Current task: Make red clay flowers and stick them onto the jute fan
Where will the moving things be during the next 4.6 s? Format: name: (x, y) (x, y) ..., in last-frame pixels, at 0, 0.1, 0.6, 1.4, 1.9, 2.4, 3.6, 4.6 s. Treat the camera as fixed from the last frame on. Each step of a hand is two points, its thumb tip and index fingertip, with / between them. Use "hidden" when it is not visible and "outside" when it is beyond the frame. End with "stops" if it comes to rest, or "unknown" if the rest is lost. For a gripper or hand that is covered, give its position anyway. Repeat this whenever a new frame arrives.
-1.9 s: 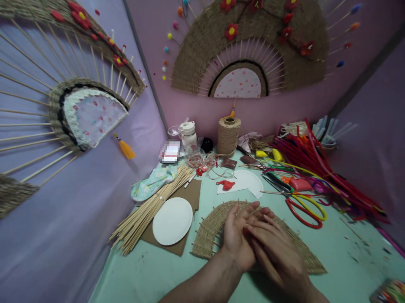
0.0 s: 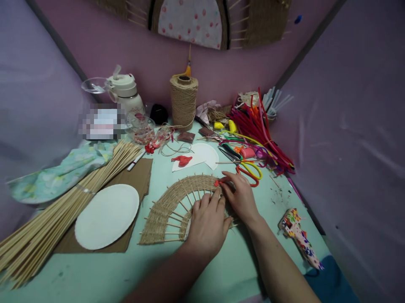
left hand: (228, 215)/(226, 198) (228, 215)/(226, 197) (229, 215)/(226, 198) (229, 215)/(225, 198) (230, 216)/(225, 198) (230, 216)/(225, 198) (213, 191)/(214, 189) (216, 185)/(213, 186)
right hand: (223, 181)/(220, 173) (223, 182)/(220, 174) (223, 184)/(218, 181) (225, 187)/(219, 182) (226, 186)/(220, 179) (225, 186)/(220, 182) (228, 191)/(219, 182) (232, 188)/(226, 181)

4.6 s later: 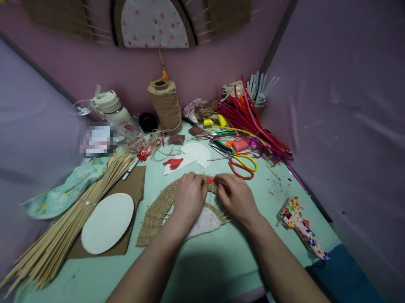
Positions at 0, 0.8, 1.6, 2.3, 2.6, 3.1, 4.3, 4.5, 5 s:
left hand: (205, 183)/(204, 185) (206, 182)/(205, 183) (207, 184)/(209, 177) (165, 163)/(168, 162) (170, 164)/(174, 162) (164, 164)/(167, 162) (189, 192)/(190, 184) (182, 186)/(188, 191) (177, 190)/(182, 185)
right hand: (220, 185)/(214, 179) (216, 188)/(210, 181) (217, 187)/(211, 180) (217, 187)/(211, 183) (193, 169)/(187, 165) (173, 163)/(173, 162) (206, 184)/(200, 181) (206, 189)/(200, 187) (204, 200)/(196, 197)

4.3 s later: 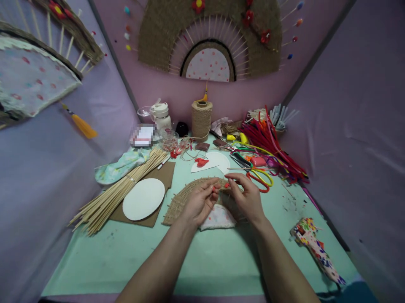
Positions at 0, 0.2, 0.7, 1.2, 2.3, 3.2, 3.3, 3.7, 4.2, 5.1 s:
small red clay petal: (215, 189) (213, 190) (209, 191) (205, 191) hidden hidden hidden (205, 205) (203, 207) hidden
left hand: (216, 185)/(217, 179) (209, 180)/(215, 183) (206, 181)/(211, 177) (189, 176)/(207, 170) (181, 177)/(210, 171) (188, 178)/(217, 175) (187, 178)/(215, 174) (191, 177)/(217, 173) (187, 178)/(213, 171) (188, 178)/(214, 171)
right hand: (231, 180)/(226, 178) (230, 184)/(225, 182) (228, 192)/(223, 188) (217, 201)/(214, 183) (200, 255)/(196, 206) (203, 256)/(199, 205) (203, 242)/(205, 196) (219, 234)/(218, 191) (203, 247)/(202, 204) (203, 249)/(200, 204)

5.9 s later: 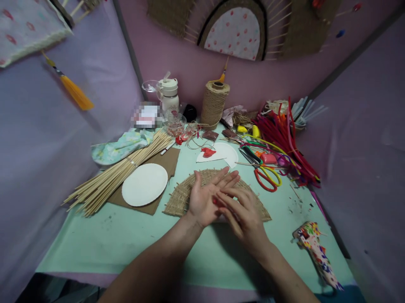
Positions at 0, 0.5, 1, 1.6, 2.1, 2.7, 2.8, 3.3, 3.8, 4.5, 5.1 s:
small red clay petal: (215, 201) hidden hidden (237, 179) stops
left hand: (197, 168)/(229, 168) (201, 169)/(229, 168) (200, 169)/(227, 167) (198, 169)/(218, 168) (200, 170)/(217, 170) (201, 171)/(217, 171) (201, 171)/(216, 171) (202, 171)/(217, 171) (204, 172)/(217, 171) (234, 201)/(240, 199) (238, 199)/(245, 196)
right hand: (224, 205)/(217, 192) (211, 219)/(212, 192) (222, 210)/(213, 199) (240, 179)/(240, 180) (238, 181)/(235, 178) (238, 181)/(237, 182) (238, 181)/(236, 182) (239, 182)/(240, 185) (240, 182)/(238, 173) (240, 189)/(236, 178) (242, 196)/(235, 181)

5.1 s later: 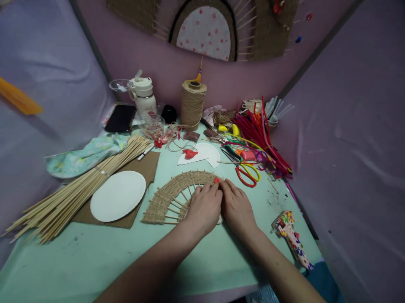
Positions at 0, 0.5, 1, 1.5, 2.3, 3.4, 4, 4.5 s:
right hand: (224, 196)/(216, 182) (229, 192)/(225, 180) (229, 191)/(225, 180) (228, 192)/(222, 177) (227, 193)/(220, 179) (228, 193)/(221, 184) (227, 190)/(220, 178) (230, 190)/(225, 179)

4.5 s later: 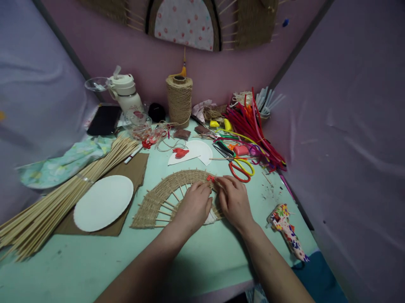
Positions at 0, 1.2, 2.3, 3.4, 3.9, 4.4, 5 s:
left hand: (211, 196)/(214, 195) (211, 197)/(212, 194) (212, 197)/(212, 194) (211, 198)/(214, 192) (210, 197)/(212, 194) (183, 154)/(181, 150) (183, 154)/(183, 150)
right hand: (222, 188)/(216, 177) (214, 180)/(212, 182) (221, 179)/(219, 178) (218, 183)/(213, 182) (218, 181)/(214, 180) (226, 179)/(221, 176) (235, 169)/(230, 166)

